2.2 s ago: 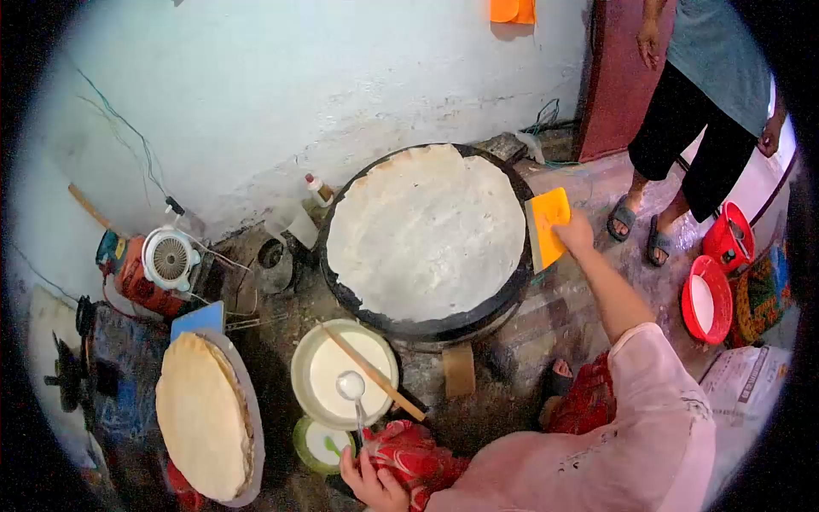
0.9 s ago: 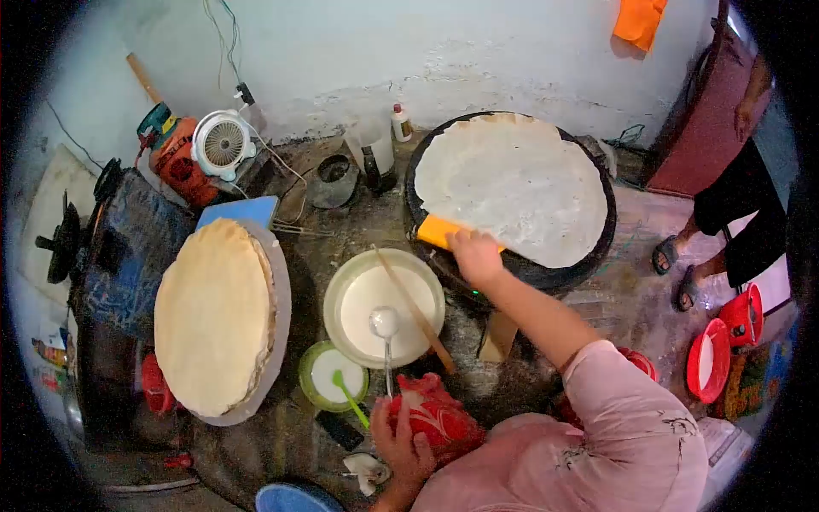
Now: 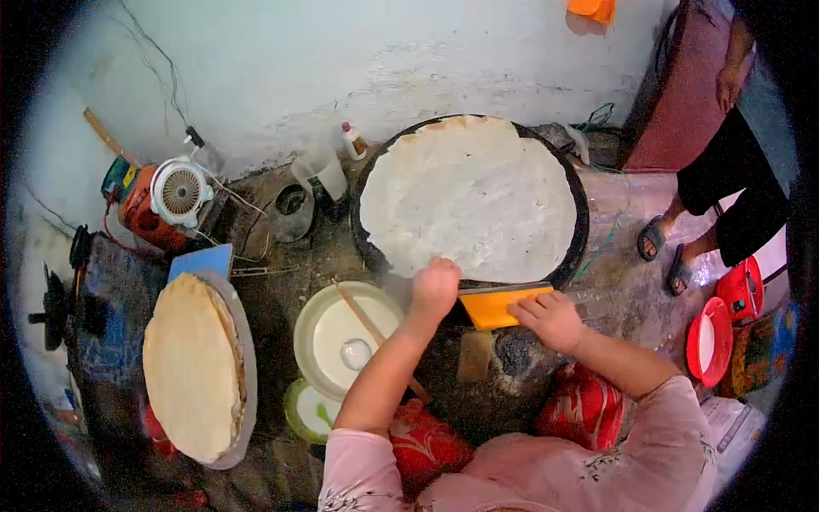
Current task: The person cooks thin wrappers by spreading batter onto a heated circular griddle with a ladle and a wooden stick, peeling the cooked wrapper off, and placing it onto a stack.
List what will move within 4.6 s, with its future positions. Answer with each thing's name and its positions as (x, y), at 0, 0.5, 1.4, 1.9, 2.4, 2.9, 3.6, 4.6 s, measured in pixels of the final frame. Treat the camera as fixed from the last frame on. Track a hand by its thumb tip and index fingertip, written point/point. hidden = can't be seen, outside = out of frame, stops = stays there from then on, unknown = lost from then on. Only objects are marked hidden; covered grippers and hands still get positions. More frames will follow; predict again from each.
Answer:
orange plastic scraper: (502, 306) (438, 264) (463, 202) (506, 321) (547, 318) (557, 319) (445, 217) (298, 408)
thin round wrapper: (468, 198) (475, 177) (482, 155) (479, 195) (476, 193) (462, 238) (344, 284) (185, 370)
left hand: (452, 275)/(453, 263) (449, 185)/(445, 183) (452, 137)/(451, 133) (451, 267)/(460, 254) (431, 262)/(444, 249) (395, 306)/(388, 312) (205, 317)/(202, 310) (194, 452)/(190, 442)
right hand: (530, 323)/(515, 307) (445, 279)/(444, 272) (429, 207)/(429, 205) (546, 324)/(534, 309) (585, 325)/(585, 305) (591, 312)/(568, 294) (410, 150)/(402, 116) (240, 383)/(212, 366)

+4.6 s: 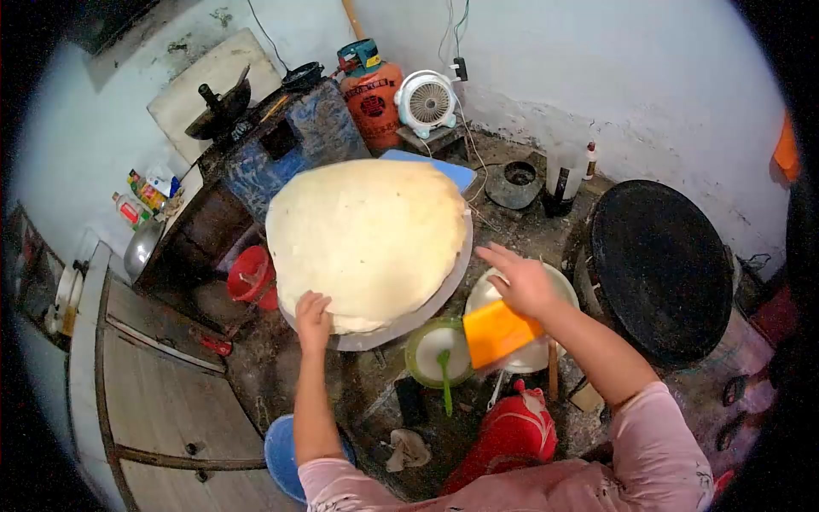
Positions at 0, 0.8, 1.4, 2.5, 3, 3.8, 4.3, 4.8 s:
orange plastic scraper: (502, 334) (474, 278) (413, 263) stops
long wooden stick: (553, 352) (553, 352) (548, 318) (535, 354) (479, 356) (489, 354) (581, 355) (608, 352)
metal ladle: (496, 388) (496, 388) (496, 388) (496, 388) (496, 388) (496, 388) (517, 334) (529, 340)
left hand: (320, 314)/(327, 302) (395, 366)/(394, 350) (463, 420)/(464, 410) (462, 401)/(443, 391) (448, 412)/(448, 418) (438, 397)/(431, 393) (506, 358)/(515, 362) (502, 367)/(499, 367)
right hand: (493, 280)/(483, 250) (493, 276)/(487, 266) (537, 363)/(566, 345) (583, 379)/(577, 357) (511, 363)/(508, 362) (535, 369)/(529, 363) (624, 401)/(618, 404) (649, 406)/(644, 406)

